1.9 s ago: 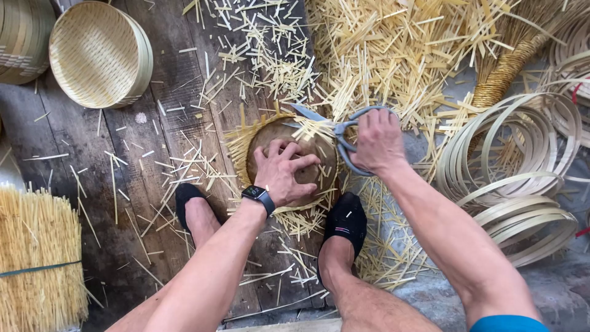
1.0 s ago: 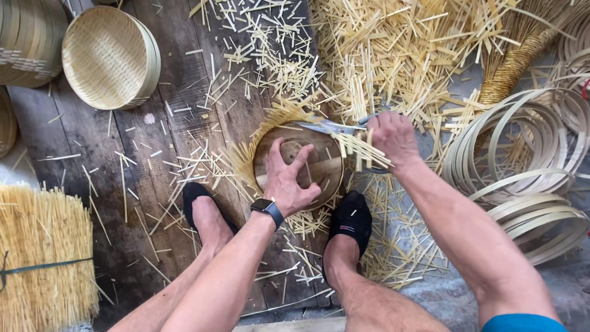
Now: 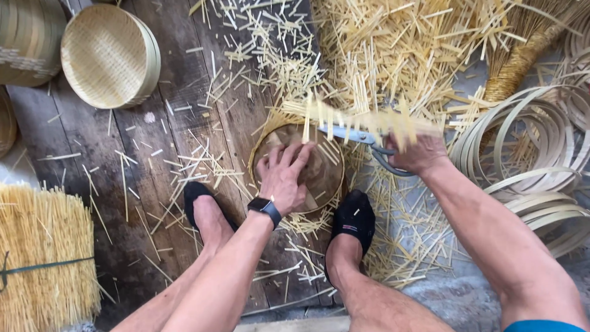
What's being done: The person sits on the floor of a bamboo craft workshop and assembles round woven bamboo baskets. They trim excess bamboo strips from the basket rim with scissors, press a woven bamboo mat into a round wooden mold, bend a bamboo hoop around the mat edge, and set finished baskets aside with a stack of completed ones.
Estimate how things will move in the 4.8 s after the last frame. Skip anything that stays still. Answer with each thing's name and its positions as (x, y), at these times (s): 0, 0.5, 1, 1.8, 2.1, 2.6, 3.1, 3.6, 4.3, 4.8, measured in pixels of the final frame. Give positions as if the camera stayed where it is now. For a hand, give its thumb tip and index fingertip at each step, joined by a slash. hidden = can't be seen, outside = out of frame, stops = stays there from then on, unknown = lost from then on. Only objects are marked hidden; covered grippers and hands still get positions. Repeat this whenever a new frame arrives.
large grey metal scissors: (367, 139) (360, 135) (359, 139) (358, 144) (358, 142) (410, 108) stops
round wooden mold: (298, 168) (294, 164) (296, 168) (298, 175) (297, 177) (303, 181) (310, 176) (309, 179) (307, 154) (318, 167)
round woven bamboo basket: (297, 166) (294, 164) (296, 168) (298, 175) (297, 177) (303, 181) (310, 176) (308, 180) (306, 156) (307, 154)
left hand: (298, 188)/(312, 142) (324, 179)/(312, 149) (322, 194)/(320, 169) (318, 205)/(310, 198) (320, 214)/(303, 204) (282, 123)/(278, 137) (314, 127)/(306, 127) (268, 177)/(266, 178) (284, 188)/(287, 186) (290, 170)/(293, 153)
right hand: (390, 139)/(388, 128) (382, 143)/(391, 136) (366, 144)/(391, 134) (374, 151)/(393, 142) (380, 146)/(390, 147) (362, 159)/(375, 144) (346, 167)/(352, 166) (352, 183)/(357, 185) (342, 181)/(343, 180) (317, 187)/(340, 167)

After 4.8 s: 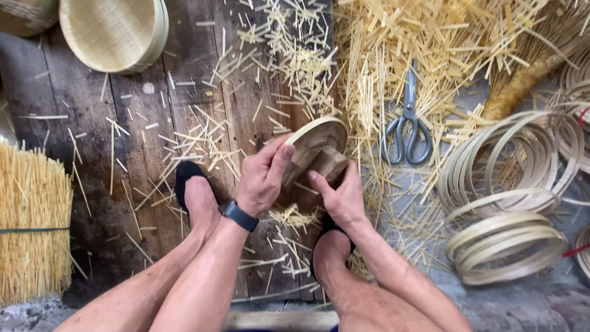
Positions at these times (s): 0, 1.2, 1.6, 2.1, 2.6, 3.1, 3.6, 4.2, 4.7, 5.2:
round wooden mold: (313, 157) (377, 167) (375, 165) (376, 158) (284, 170) (290, 158) (291, 152) (284, 142) hidden hidden
round woven bamboo basket: (307, 140) (225, 101) (74, 35) (95, 24) stops
woven bamboo mat (basket body): hidden hidden outside outside outside outside outside outside (297, 159) (294, 154)
left hand: (290, 154)/(292, 139) (206, 155)/(217, 142) (84, 91)/(101, 80) (143, 95)/(129, 70) (187, 153)/(171, 139) outside outside outside (268, 196)/(255, 172) (249, 161)/(243, 154)
right hand: (312, 175)/(334, 159) (372, 167)/(412, 157) (370, 165)/(416, 154) (387, 155)/(419, 138) (314, 167)/(314, 164) (341, 168)/(332, 168) (341, 166)/(333, 164) (344, 153)/(339, 151) (336, 177)/(340, 167) (339, 165)/(348, 152)

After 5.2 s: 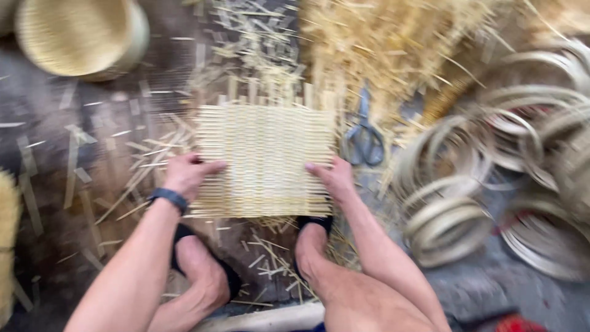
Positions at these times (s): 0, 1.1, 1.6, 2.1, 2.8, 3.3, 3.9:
woven bamboo mat (basket body): (265, 159) (269, 173) stops
thin bamboo hoop: hidden (473, 257) (547, 280) (325, 191) (286, 190) (272, 159) (271, 162)
left hand: (223, 166)/(217, 160) (169, 136)/(148, 124) (208, 152)/(197, 134) (259, 140)/(277, 152) (234, 134)/(234, 157) (226, 149)/(223, 141) (230, 163)/(223, 158)
right hand: (306, 166)/(312, 157) (471, 265)/(477, 262) (482, 280)/(483, 273) (403, 262)/(373, 251) (348, 143)/(339, 166) (320, 153)/(322, 149) (315, 156)/(319, 147)

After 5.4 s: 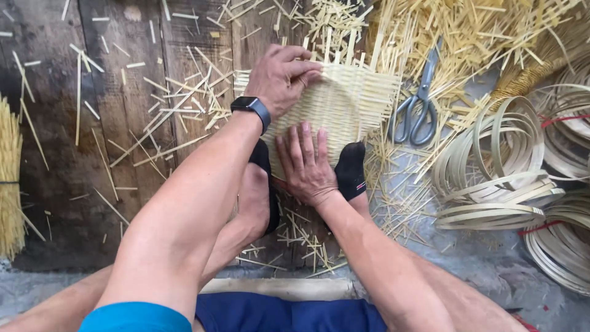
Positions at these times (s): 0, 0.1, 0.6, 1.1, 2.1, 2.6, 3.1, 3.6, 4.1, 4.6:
large grey metal scissors: (421, 97) (421, 97) (421, 97) (421, 97) (420, 130) (392, 179) (370, 138) (379, 119) (365, 107) (371, 113)
round wooden mold: hidden hidden hidden hidden (324, 113) (312, 120) (316, 116) (319, 116) (323, 120) (321, 126)
woven bamboo mat (basket body): (313, 111) (318, 109) (309, 128) (327, 90) (338, 109) (322, 116) (326, 112) (329, 114) (329, 119) (328, 125)
thin bamboo hoop: (312, 120) (314, 118) (308, 131) (320, 95) hidden hidden hidden hidden hidden hidden
left hand: (317, 77)/(318, 70) (316, 77)/(315, 72) (319, 72)/(313, 75) (329, 77)/(325, 36) (336, 150)/(343, 107) (332, 137)/(325, 96) (310, 142)/(327, 94) (304, 143)/(336, 106) (302, 142)/(340, 119) (331, 157)/(335, 134)
right hand: (272, 174)/(280, 134) (275, 172)/(281, 130) (337, 78)/(332, 77) (510, 89)/(507, 87) (393, 153)/(405, 152) (380, 186)/(387, 188) (383, 153)/(391, 156) (386, 129)/(406, 125) (390, 117)/(397, 116) (386, 118)/(402, 125)

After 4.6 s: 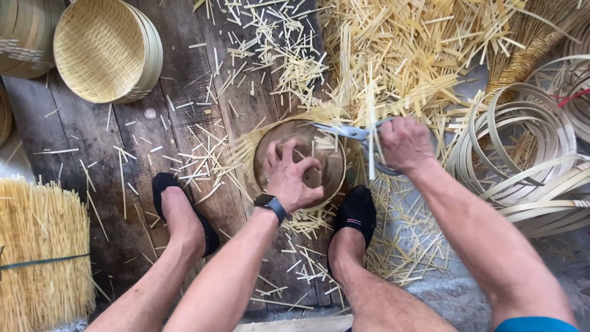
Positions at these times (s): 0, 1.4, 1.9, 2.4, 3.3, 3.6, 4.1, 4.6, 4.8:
large grey metal scissors: (361, 135) (354, 140) (339, 139) (345, 140) (347, 140) (338, 136) (408, 109) (390, 110) (390, 110)
woven bamboo mat (basket body): (298, 162) (295, 168) (295, 174) (293, 167) (292, 164) (292, 165) (295, 167) (308, 168) (307, 168)
left hand: (317, 188)/(315, 167) (297, 186)/(302, 143) (288, 193)/(312, 156) (317, 184)/(269, 138) (304, 193)/(289, 135) (301, 190)/(299, 137) (283, 143)/(263, 122) (306, 123)/(297, 126) (308, 122)/(297, 124)
right hand: (373, 136)/(395, 138) (360, 147)/(387, 140) (371, 138)/(373, 134) (353, 155)/(384, 139) (373, 131)/(383, 130) (365, 142)/(377, 127) (396, 134)/(433, 123) (339, 147)/(344, 146) (340, 146)/(346, 146)

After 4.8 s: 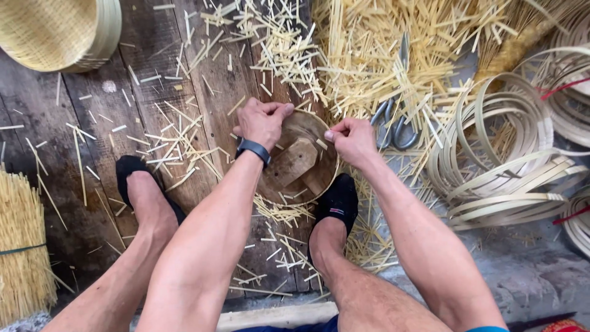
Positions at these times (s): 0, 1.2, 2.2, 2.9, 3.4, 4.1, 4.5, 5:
round wooden mold: (293, 158) (286, 135) (373, 128) (396, 152) (402, 160) (321, 157) (292, 137) (273, 131)
woven bamboo mat (basket body): (293, 158) (286, 136) (293, 147) (180, 65) (33, 31) (54, 20) stops
square woven bamboo mat: hidden hidden hidden outside outside outside outside (82, 158)
left hand: (295, 108)/(284, 110) (257, 164)/(261, 164) (220, 160)/(231, 159) (174, 130)/(184, 127) (69, 88)/(76, 74) (239, 141)/(254, 149) (46, 179)/(42, 142) outside/(89, 276)
right hand: (328, 135)/(334, 135) (325, 158)/(324, 161) (389, 132)/(370, 131) (414, 156)/(405, 147) (410, 165)/(413, 139) (347, 152)/(320, 145) (317, 152)/(311, 150) (345, 159)/(349, 151)

